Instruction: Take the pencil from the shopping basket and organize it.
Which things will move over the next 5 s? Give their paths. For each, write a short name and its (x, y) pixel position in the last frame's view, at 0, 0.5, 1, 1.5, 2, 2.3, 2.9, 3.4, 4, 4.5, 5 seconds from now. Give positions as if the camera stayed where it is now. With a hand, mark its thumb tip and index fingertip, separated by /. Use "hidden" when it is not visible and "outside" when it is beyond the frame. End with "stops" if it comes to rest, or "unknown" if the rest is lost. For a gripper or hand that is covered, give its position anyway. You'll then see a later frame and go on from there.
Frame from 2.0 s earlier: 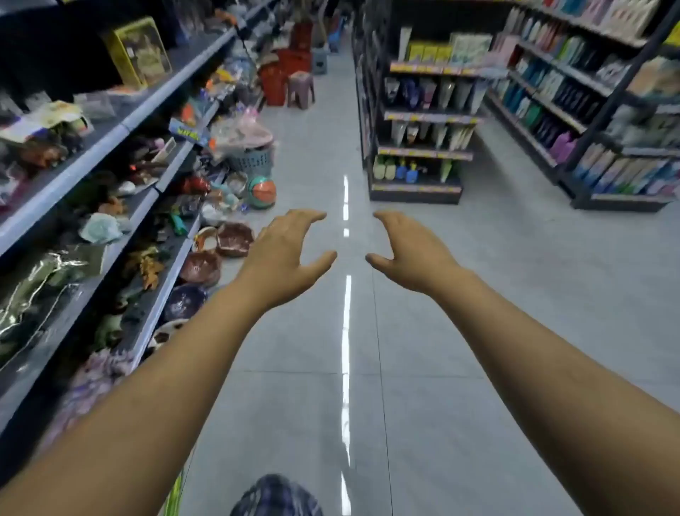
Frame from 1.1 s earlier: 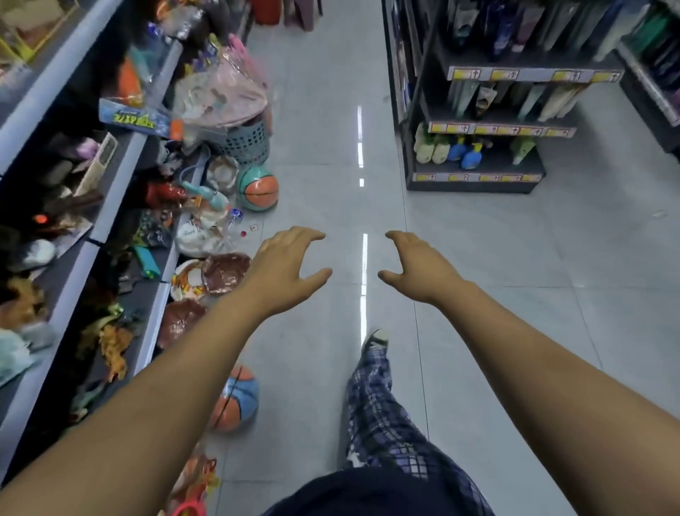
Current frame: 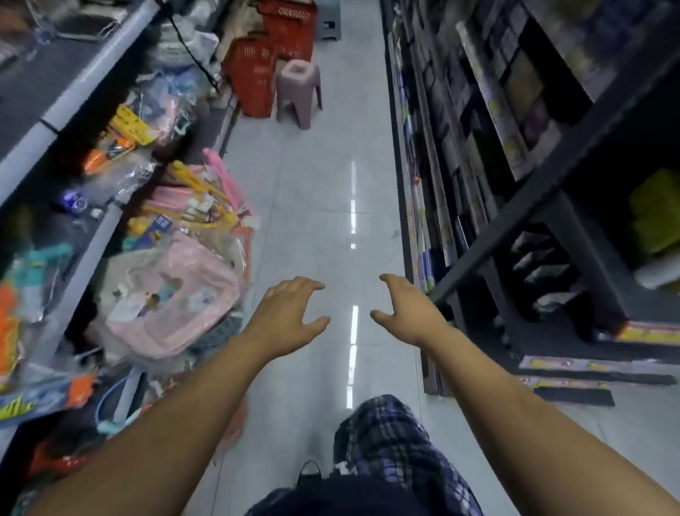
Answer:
left hand: (327, 317)/(320, 288) (347, 139)/(341, 127) (342, 60)/(339, 54) (363, 9)/(359, 8) outside outside outside outside outside outside outside
right hand: (374, 311)/(384, 273) (374, 150)/(378, 133) (364, 66)/(369, 58) (377, 26)/(381, 22) outside outside outside outside outside outside outside

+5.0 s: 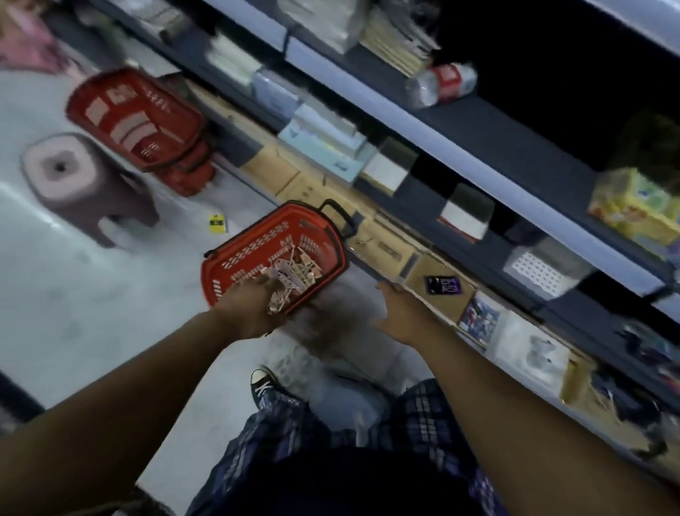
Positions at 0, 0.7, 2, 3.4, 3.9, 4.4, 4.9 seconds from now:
bunch of pastel pencils: (289, 277) (289, 277) (289, 277) (281, 311) (272, 314) (266, 327) (271, 324)
left hand: (290, 320)/(281, 284) (283, 324)/(272, 311) (268, 329)/(261, 328) (281, 312)/(272, 314) (274, 309)/(272, 316) (265, 317)/(268, 319) (275, 331)/(273, 332)
right hand: (371, 321)/(379, 284) (323, 292)/(316, 273) (295, 313)/(296, 298) (285, 316)/(285, 301) (287, 309)/(287, 306) stops

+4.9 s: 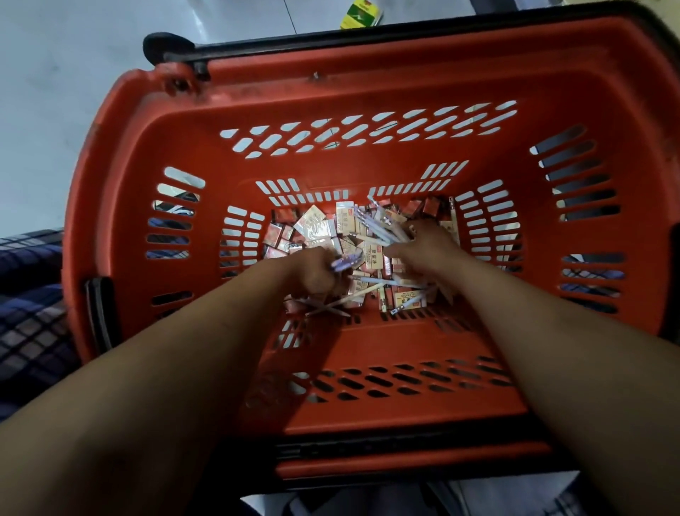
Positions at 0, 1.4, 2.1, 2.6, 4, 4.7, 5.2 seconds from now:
bunch of pastel pencils: (342, 266) (329, 260) (355, 270) (349, 274) (332, 266) (336, 271) (361, 280)
left hand: (341, 287)/(335, 286) (363, 250)/(338, 275) (377, 227)/(378, 233) (363, 246)/(367, 255) (357, 244)/(346, 257) (356, 286)/(349, 285) (379, 293)/(370, 289)
right hand: (384, 250)/(392, 241) (394, 235)/(399, 241) (379, 247)/(380, 255) (375, 268)/(383, 281) (387, 253)/(380, 250) (395, 291)/(384, 282) (395, 298)/(391, 299)

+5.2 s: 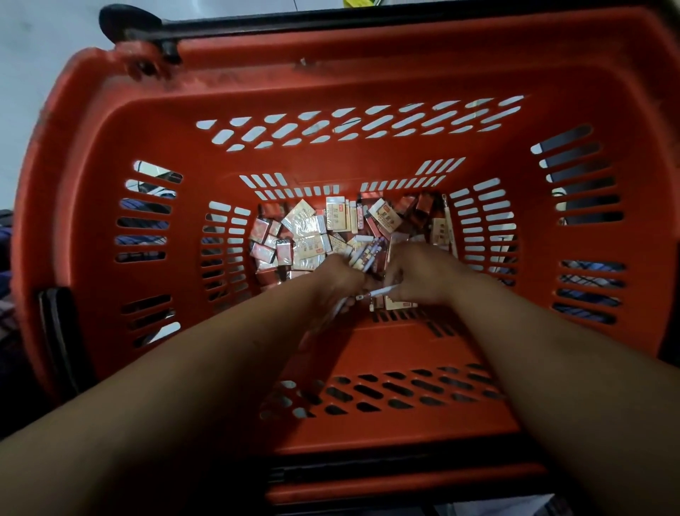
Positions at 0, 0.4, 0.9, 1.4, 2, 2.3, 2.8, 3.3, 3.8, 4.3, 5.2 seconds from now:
bunch of pastel pencils: (355, 272) (327, 272) (321, 265) (314, 252) (322, 256) (324, 255) (330, 258) (338, 262) (350, 264) (338, 261) (348, 264)
left hand: (373, 287)/(364, 282) (351, 282)/(348, 288) (355, 268)/(354, 276) (350, 243)/(327, 254) (359, 231)/(341, 252) (361, 223)/(354, 250) (352, 240)/(350, 257) (367, 238)/(365, 253) (378, 228)/(379, 251) (372, 258)/(361, 255) (380, 229)/(379, 262)
right hand: (389, 292)/(386, 293) (380, 280)/(377, 278) (361, 292)/(374, 293) (382, 226)/(375, 232) (376, 239)/(368, 253) (357, 264)/(354, 278) (353, 249)/(346, 260) (370, 246)/(365, 246) (358, 246)/(367, 244) (450, 257)/(453, 253) (351, 263)/(367, 270)

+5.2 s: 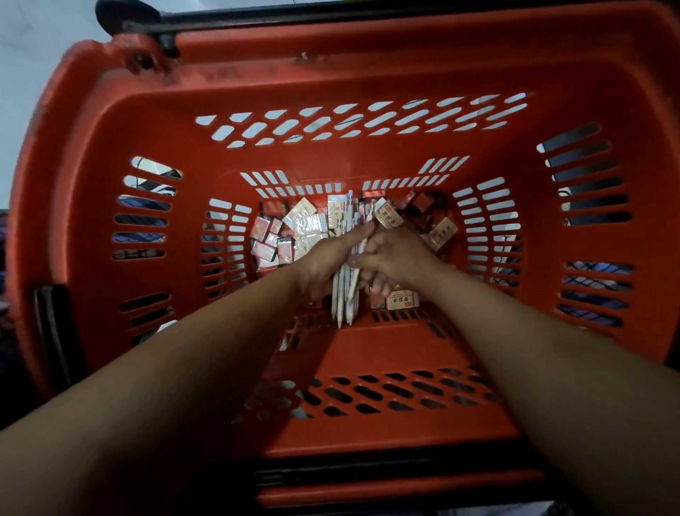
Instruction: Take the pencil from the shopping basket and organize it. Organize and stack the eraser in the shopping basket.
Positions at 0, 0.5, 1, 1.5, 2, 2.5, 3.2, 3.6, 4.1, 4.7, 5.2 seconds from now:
bunch of pastel pencils: (347, 264) (329, 243) (324, 187) outside outside hidden hidden outside (319, 205) (275, 190) (311, 224)
left hand: (380, 228)/(379, 262) (362, 248)/(351, 251) (366, 195)/(353, 201) unknown
right hand: (350, 263)/(366, 270) (383, 223)/(387, 227) (436, 181)/(449, 192) outside/(242, 96) outside outside outside outside/(330, 86) (464, 192)/(460, 211) (423, 233)/(429, 231) (400, 272)/(407, 262)

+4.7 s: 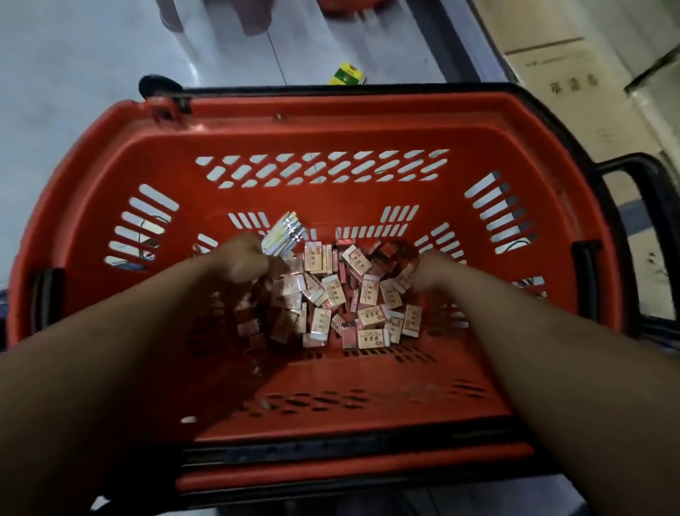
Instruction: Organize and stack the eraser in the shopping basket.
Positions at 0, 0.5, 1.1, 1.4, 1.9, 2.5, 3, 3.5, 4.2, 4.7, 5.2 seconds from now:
bunch of pastel pencils: (272, 247) (304, 276) (306, 285) (307, 292) (310, 285) (311, 294) (301, 279) (299, 280) (329, 280) (368, 290) (392, 295)
pile of small wrapped erasers: (331, 298) (331, 299) (321, 298) (313, 298) (311, 293) (297, 291) (294, 293) (288, 295) (282, 290) stops
left hand: (287, 269)/(276, 282) (318, 293)/(310, 297) (317, 303)/(309, 311) (319, 306)/(313, 308) (320, 301)/(313, 306) (322, 313)/(322, 314) (321, 292)/(308, 306) (325, 285)/(308, 304) (349, 281)/(346, 284) (390, 288)/(383, 288) (385, 273)/(400, 289)
right hand: (407, 282)/(412, 280) (388, 319)/(394, 309) (345, 347)/(349, 335) (325, 360)/(319, 329) (379, 278)/(401, 269) (338, 302)/(335, 293) (335, 278)/(344, 290) (339, 293)/(349, 272) (360, 271)/(350, 274) (400, 255)/(387, 271) (397, 265)/(395, 269)

